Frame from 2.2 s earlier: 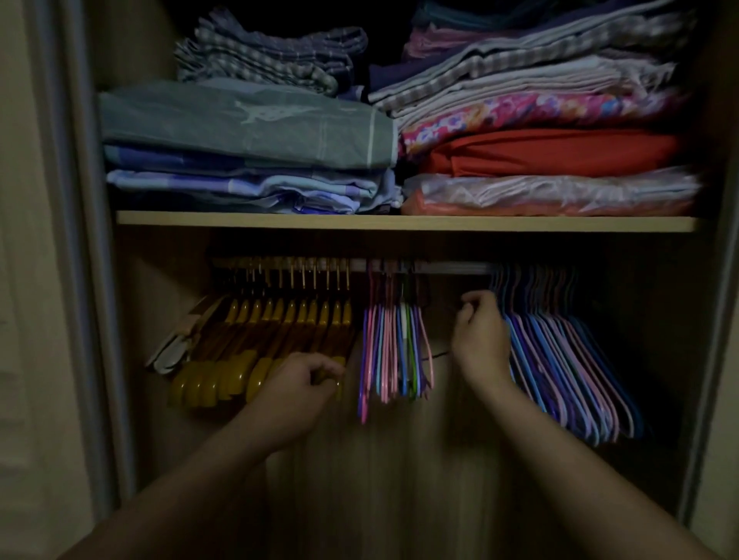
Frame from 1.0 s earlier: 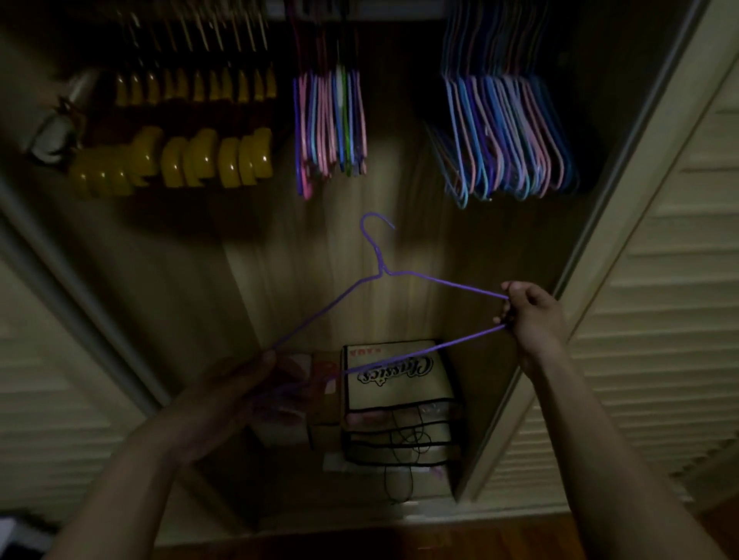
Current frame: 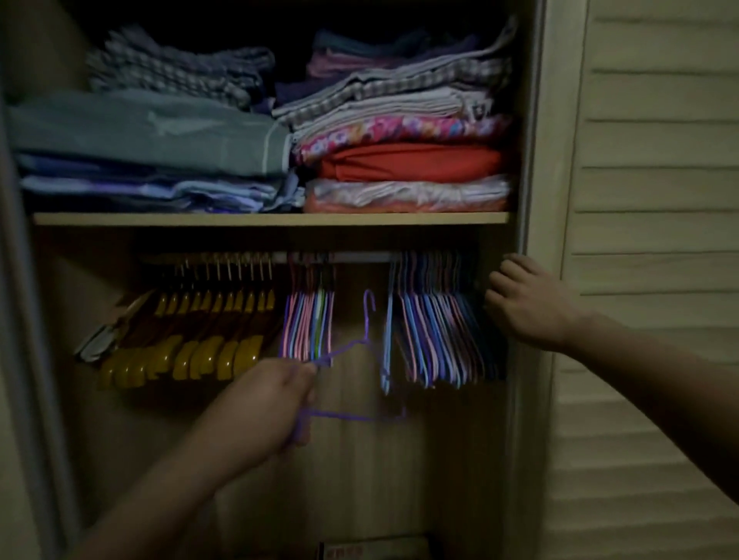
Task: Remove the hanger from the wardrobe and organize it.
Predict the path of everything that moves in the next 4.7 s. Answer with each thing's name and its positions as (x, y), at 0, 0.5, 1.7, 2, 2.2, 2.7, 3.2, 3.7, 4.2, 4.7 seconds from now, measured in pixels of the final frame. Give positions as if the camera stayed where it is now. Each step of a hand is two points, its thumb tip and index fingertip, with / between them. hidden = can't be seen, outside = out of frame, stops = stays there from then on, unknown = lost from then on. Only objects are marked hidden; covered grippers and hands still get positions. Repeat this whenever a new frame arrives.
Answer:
purple wire hanger: (352, 379) (353, 381) (397, 323) (396, 331) (396, 331) (396, 331) (396, 331) hidden hidden hidden
pink wire hanger: (331, 318) (331, 318) (331, 318) (334, 299) (335, 301) (346, 323) (334, 438) (343, 411) (383, 346) (369, 328)
left hand: (312, 358)/(311, 399) (312, 342)/(309, 383) (411, 325)/(396, 343) (325, 319)/(318, 314) (325, 319)/(322, 322) (357, 299)/(348, 300) (323, 338)/(318, 342) (273, 292)/(266, 289) (415, 383)/(388, 339) (336, 386)/(344, 387)
right hand: (494, 309)/(504, 297) (487, 294)/(500, 299) (480, 284)/(493, 294) (478, 285)/(495, 293) (479, 285)/(494, 293) (481, 282)/(493, 291) (480, 284)/(496, 292) (399, 314)/(401, 334) (440, 257)/(431, 274) (420, 247)/(415, 260)

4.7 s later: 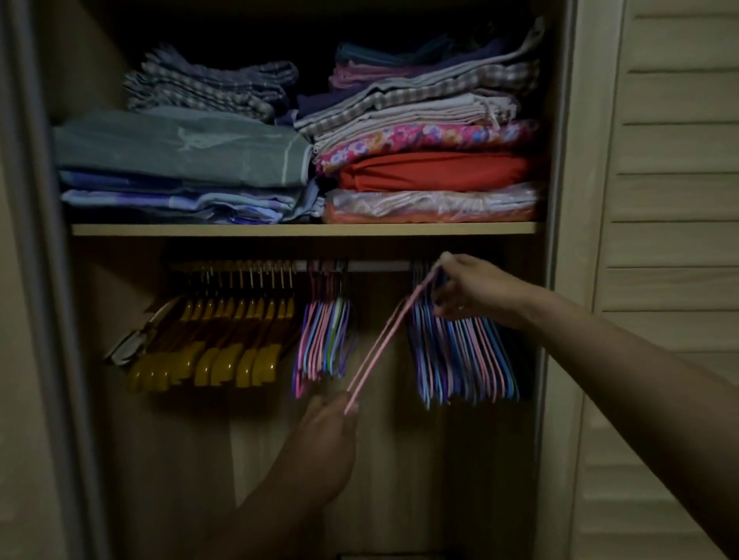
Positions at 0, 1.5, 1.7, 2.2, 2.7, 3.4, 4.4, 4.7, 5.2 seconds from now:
pink wire hanger: (387, 341) (412, 346) stops
purple wire hanger: hidden (349, 319) (348, 313) (351, 319) (354, 330) (350, 369) (336, 438) (370, 371) (350, 366)
left hand: (352, 400)/(361, 401) (365, 346)/(358, 346) (338, 334)/(337, 331) (332, 331)/(335, 339) (341, 303)/(338, 318) (327, 317)/(327, 329) (204, 331)/(193, 325) (384, 425)/(361, 384) (316, 454)/(315, 381)
right hand: (441, 258)/(436, 271) (492, 297)/(514, 310) (493, 298)/(515, 311) (495, 297)/(515, 311) (495, 296)/(514, 309) (494, 296)/(515, 311) (415, 326)/(408, 351) (471, 278)/(457, 297) (408, 333)/(418, 306)

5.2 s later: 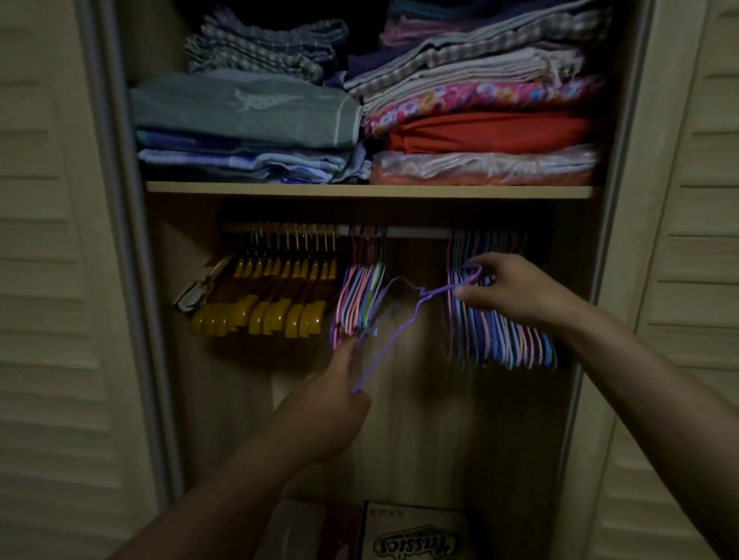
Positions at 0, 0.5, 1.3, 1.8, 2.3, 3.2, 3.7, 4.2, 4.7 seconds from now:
purple wire hanger: (395, 318) (412, 322) (408, 298) (432, 291) (442, 300) stops
left hand: (363, 391)/(363, 329) (385, 385)/(380, 319) (416, 296)/(417, 296) (451, 285)/(446, 293) (447, 307)/(430, 299) (354, 299)/(356, 302) (356, 297)/(356, 299) (345, 292)/(347, 300) (363, 283)/(361, 272)
right hand: (452, 291)/(462, 267) (472, 312)/(485, 284) (555, 268)/(568, 265) (549, 261)/(569, 265) (548, 262)/(573, 270) (549, 267)/(574, 274) stops

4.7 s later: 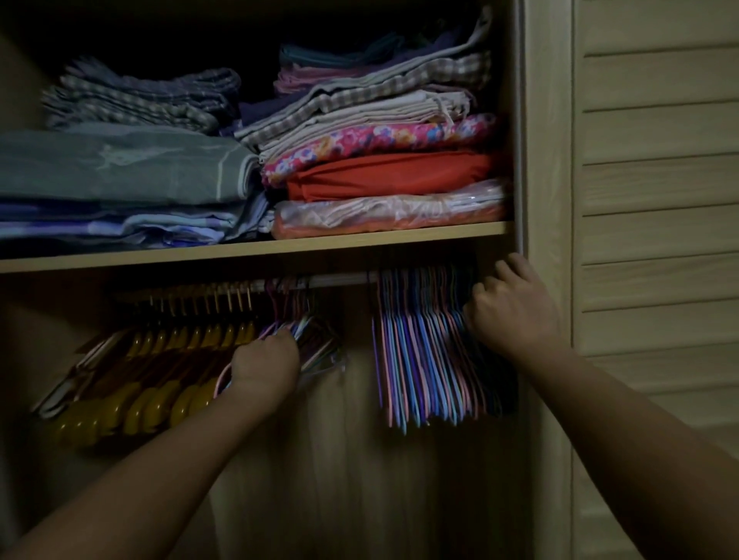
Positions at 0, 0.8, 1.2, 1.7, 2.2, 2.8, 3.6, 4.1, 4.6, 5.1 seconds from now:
pale lavender-blue wire hanger: (303, 349) (311, 351) (315, 348) (325, 349) (321, 352) outside outside (317, 527) (358, 449) (352, 441)
left hand: (280, 349)/(278, 335) (290, 337)/(289, 339) (296, 334)/(296, 334) (310, 348)/(305, 339) (314, 319)/(315, 320) (174, 510)/(173, 528) outside/(22, 540) outside/(236, 514) outside outside/(341, 557)
right hand: (478, 309)/(504, 315) (480, 307)/(502, 313) (476, 307)/(499, 311) (476, 308)/(501, 312) (472, 327)/(497, 325) (420, 343)/(428, 360) (329, 480)/(334, 493) (414, 382)/(410, 428) (431, 315)/(416, 335) (393, 303)/(374, 320)

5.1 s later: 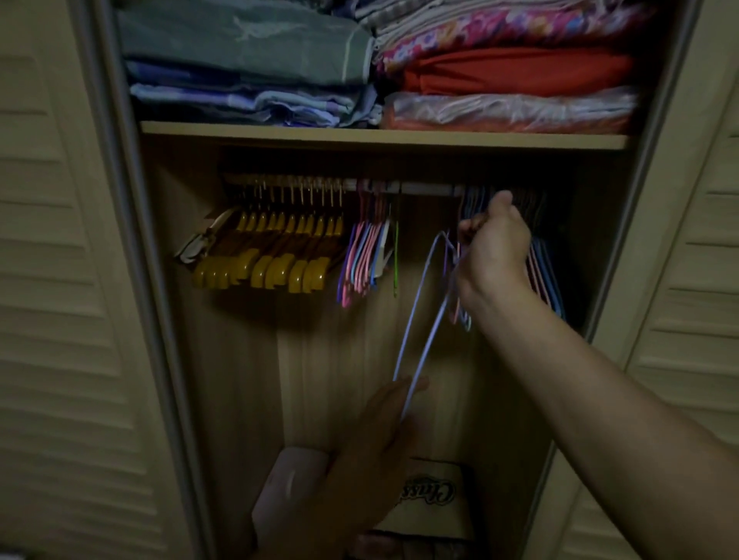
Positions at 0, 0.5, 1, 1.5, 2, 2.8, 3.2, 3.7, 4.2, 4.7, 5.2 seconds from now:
pale lavender-blue wire hanger: (424, 323) (418, 264) (429, 246) (455, 261) (449, 272) stops
green wire hanger: (396, 256) (396, 256) (396, 256) (396, 256) (401, 230) (409, 227) (419, 257) (347, 426) (332, 470) (378, 474) (443, 344)
left hand: (414, 412)/(428, 378) (419, 300)/(428, 295) (437, 259)/(438, 260) (475, 267)/(468, 264) (376, 243)/(373, 238) (407, 241)/(397, 247) (416, 240)/(410, 251) (300, 348)/(287, 372) (193, 394)/(192, 417) (257, 373)/(270, 387) (478, 429)/(417, 348)
right hand: (499, 199)/(480, 210) (559, 254)/(570, 237) (552, 250)/(575, 246) (555, 249)/(577, 248) (549, 250)/(575, 253) (554, 246)/(577, 251) (556, 244)/(577, 251) (487, 288)/(494, 300) (388, 362)/(357, 350) (452, 317)/(431, 354) (546, 169)/(508, 203)

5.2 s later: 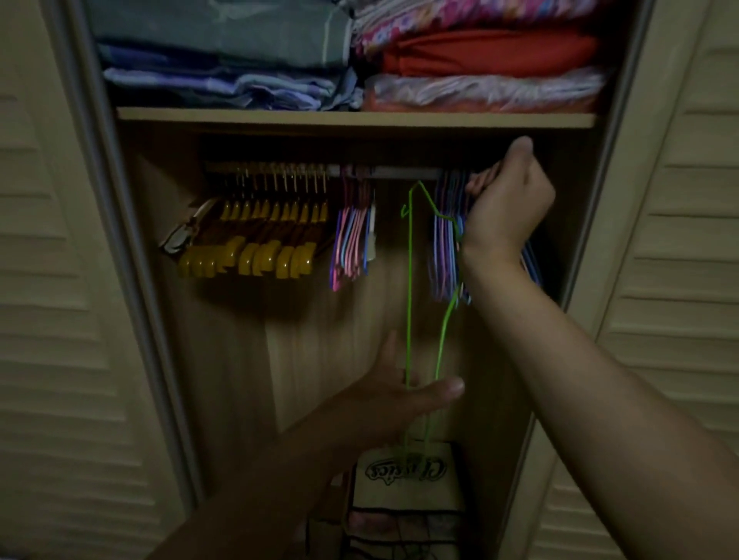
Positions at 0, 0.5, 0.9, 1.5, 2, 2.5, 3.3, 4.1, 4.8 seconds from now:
green wire hanger: (430, 312) (394, 277) (396, 250) (431, 231) (431, 252) stops
white plastic hanger: (372, 233) (372, 233) (372, 233) (372, 233) (372, 233) (375, 215) (380, 216) (392, 247) (264, 463)
left hand: (464, 385)/(405, 321) (378, 354)/(378, 368) (390, 302)/(388, 308) (434, 275)/(420, 262) (425, 237)/(411, 242) (363, 235)/(356, 223) (372, 231)/(364, 228) (385, 249)/(380, 250) (131, 555)/(156, 526)
right hand: (520, 144)/(486, 177) (429, 149)/(419, 155) (507, 199)/(521, 202) (537, 200)/(555, 209) (531, 203)/(550, 217) (536, 210)/(554, 219) (533, 211)/(553, 220) (536, 210)/(556, 219) (400, 407)/(386, 416)

